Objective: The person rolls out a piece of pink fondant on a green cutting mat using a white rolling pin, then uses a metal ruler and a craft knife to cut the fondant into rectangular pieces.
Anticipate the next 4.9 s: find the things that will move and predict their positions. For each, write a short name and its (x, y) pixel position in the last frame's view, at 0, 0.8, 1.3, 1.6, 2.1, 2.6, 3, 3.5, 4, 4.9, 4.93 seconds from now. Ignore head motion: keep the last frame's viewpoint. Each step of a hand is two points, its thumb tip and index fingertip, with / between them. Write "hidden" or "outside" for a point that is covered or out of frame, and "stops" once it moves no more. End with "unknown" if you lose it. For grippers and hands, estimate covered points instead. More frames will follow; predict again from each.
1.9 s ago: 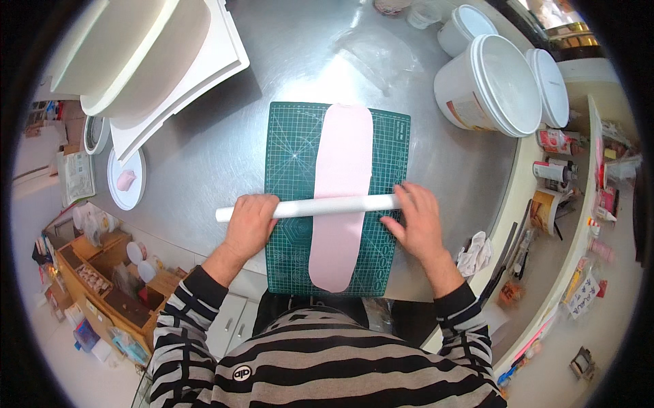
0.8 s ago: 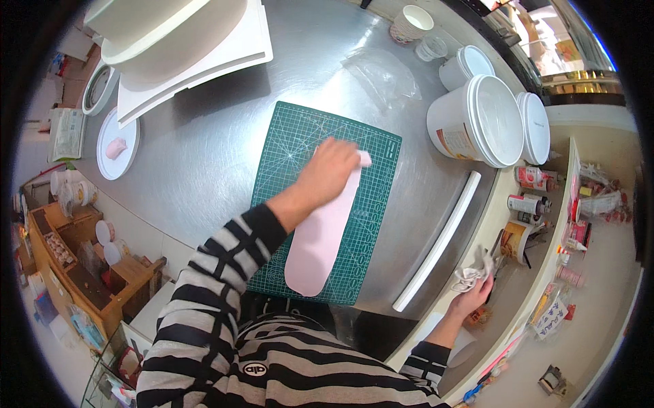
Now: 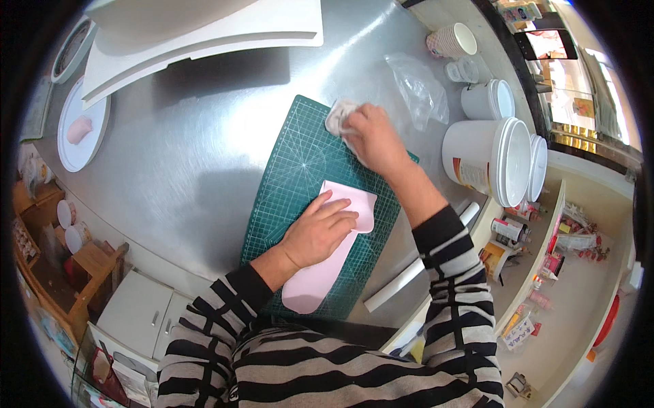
pink fondant strip: (335, 250) (334, 253) (329, 246) (328, 220) (315, 247) (314, 236) (313, 236) (312, 237) (313, 238) (319, 213) (318, 213)
crumpled white cloth: (344, 121) (353, 108) (406, 125) (444, 279) (430, 289) stops
left hand: (345, 232)/(352, 224) (345, 230)/(352, 222) (349, 206)/(355, 196) (364, 145)/(363, 139) (359, 204)/(363, 194) (373, 99)/(374, 62) (369, 92)/(380, 59) (339, 120)/(339, 77) (269, 89)/(340, 104) (182, 313)/(178, 299) (181, 286)/(177, 268)
right hand: (348, 132)/(347, 123) (344, 125)/(358, 110) (401, 128)/(416, 122) (445, 276)/(450, 277) (359, 212)/(368, 193) (354, 210)/(358, 202) (356, 207)/(360, 201) (358, 205)/(360, 200) (364, 194)/(366, 186) (370, 139)/(365, 131) (370, 139)/(364, 130)

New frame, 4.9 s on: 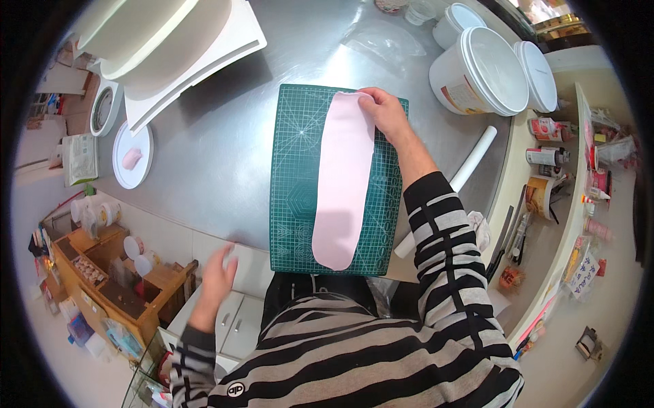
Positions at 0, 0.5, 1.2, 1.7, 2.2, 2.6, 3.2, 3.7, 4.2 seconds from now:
pink fondant strip: (343, 180) (339, 179) (353, 192) (382, 265) (342, 187) (336, 180) (336, 182) stops
left hand: (232, 264)/(228, 249) (350, 100)/(346, 92) (379, 120)/(373, 106) (420, 332)/(435, 329) (385, 87)/(381, 70) (353, 99)/(351, 90) (351, 100)/(348, 93) (348, 102)/(349, 90) (326, 161)/(338, 137)
right hand: (360, 99)/(355, 95) (408, 136)/(405, 125) (345, 217)/(336, 209) (352, 258)/(350, 239) (327, 260)/(321, 247) (327, 263)/(321, 260) (329, 271)/(325, 271) (331, 278)/(330, 283) (411, 250)/(432, 247)

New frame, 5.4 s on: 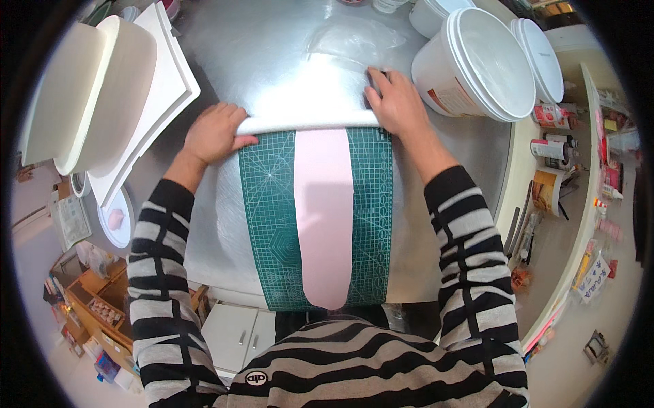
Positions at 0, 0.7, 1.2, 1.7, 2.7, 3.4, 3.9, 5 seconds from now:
pink fondant strip: (325, 212) (325, 212) (325, 212) (325, 212) (324, 226) (321, 232) (323, 230) (327, 231)
white rolling pin: (312, 121) (435, 229) (447, 202) (445, 190) (452, 209) stops
green cutting mat: (318, 216) (320, 211) (311, 221) (312, 220) (313, 231) stops
left hand: (258, 140)/(240, 120) (288, 134)/(266, 109) (216, 228)/(206, 238) (222, 253)/(218, 262) (241, 218)/(231, 219) (228, 222)/(223, 222) (231, 219)/(226, 220) (229, 218)/(219, 218)
right hand: (368, 87)/(372, 66) (428, 291)/(426, 288) (443, 263)/(453, 252) (438, 254)/(450, 241) (407, 218)/(409, 219) (414, 221)/(412, 219) (411, 220)/(414, 219) (412, 222)/(424, 213)

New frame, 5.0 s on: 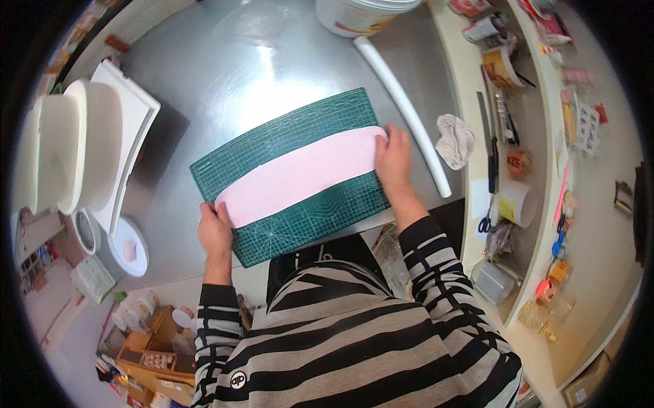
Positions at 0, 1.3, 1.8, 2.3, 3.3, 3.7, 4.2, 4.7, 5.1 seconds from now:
pink fondant strip: (301, 173) (288, 159) stops
white-handled kitchen knife: hidden (485, 202) (411, 196) (248, 190) (260, 276) (289, 273) (394, 202) (404, 221) (403, 226)
metal ruler: hidden hidden hidden (257, 394) (231, 370) (233, 340) (358, 204) (353, 180) (344, 175)
left hand: (220, 204)/(213, 209) (245, 327)/(232, 321) (252, 342)/(239, 338) (257, 360)/(256, 368) (235, 347)/(232, 344) (304, 331)/(304, 327) (330, 220)/(351, 199) (348, 178)/(359, 153) (345, 184)/(349, 151)
right hand: (377, 138)/(385, 126) (486, 210)/(492, 203) (490, 190)/(491, 192) (268, 212)/(272, 205) (268, 283)/(270, 277) (291, 302)/(286, 297) (370, 232)/(360, 221) (378, 240)/(374, 231) (374, 240)/(371, 231)

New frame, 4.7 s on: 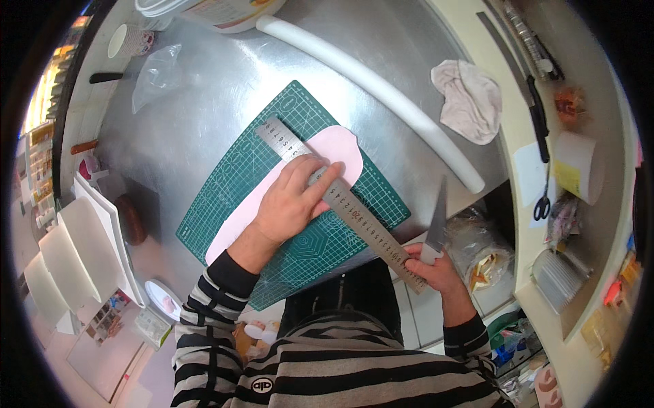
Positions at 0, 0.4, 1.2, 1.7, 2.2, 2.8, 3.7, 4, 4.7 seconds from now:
white-handled kitchen knife: (436, 231) (437, 234) (440, 236) (449, 235) (446, 237) (450, 234) (486, 103) (500, 65) (496, 66)
left hand: (336, 205)/(339, 168) (336, 212)/(325, 170) (337, 211)/(327, 170) (336, 209)/(326, 170) (330, 205)/(321, 166) (334, 205)/(325, 168) (336, 203)/(326, 169) (331, 203)/(320, 171) (332, 209)/(320, 175)
right hand: (404, 263)/(398, 250) (400, 262)/(395, 250) (400, 263)/(401, 255) (408, 260)/(406, 256) (406, 263)/(403, 260) (419, 258)/(418, 250) (494, 147)/(495, 116) (507, 100)/(508, 78) (524, 60)/(526, 57)

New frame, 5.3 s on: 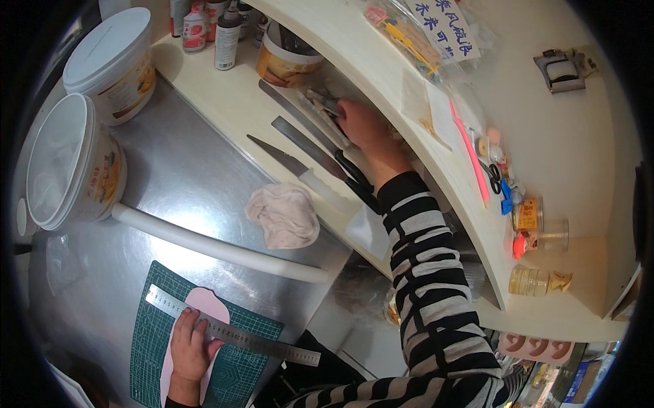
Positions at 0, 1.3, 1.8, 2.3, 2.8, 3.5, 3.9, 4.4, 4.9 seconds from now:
metal ruler: hidden (225, 324) (225, 323) (225, 323) (226, 325) (286, 245) (282, 242) (224, 388) (213, 404)
slim silver craft knife: (333, 112) (215, 305) (212, 309) (235, 320) (310, 320) (347, 274) (340, 271) (286, 366) (297, 392)
small pink fondant offcut: hidden hidden hidden hidden (212, 299) (217, 305) (171, 269) stops
right hand: (341, 112)/(341, 105) (229, 312)/(222, 303) (223, 316)/(218, 308) (247, 325)/(242, 318) (314, 326)/(308, 319) (338, 288)/(336, 284) (331, 286)/(328, 284) (285, 370)/(283, 363) (293, 394)/(292, 392)

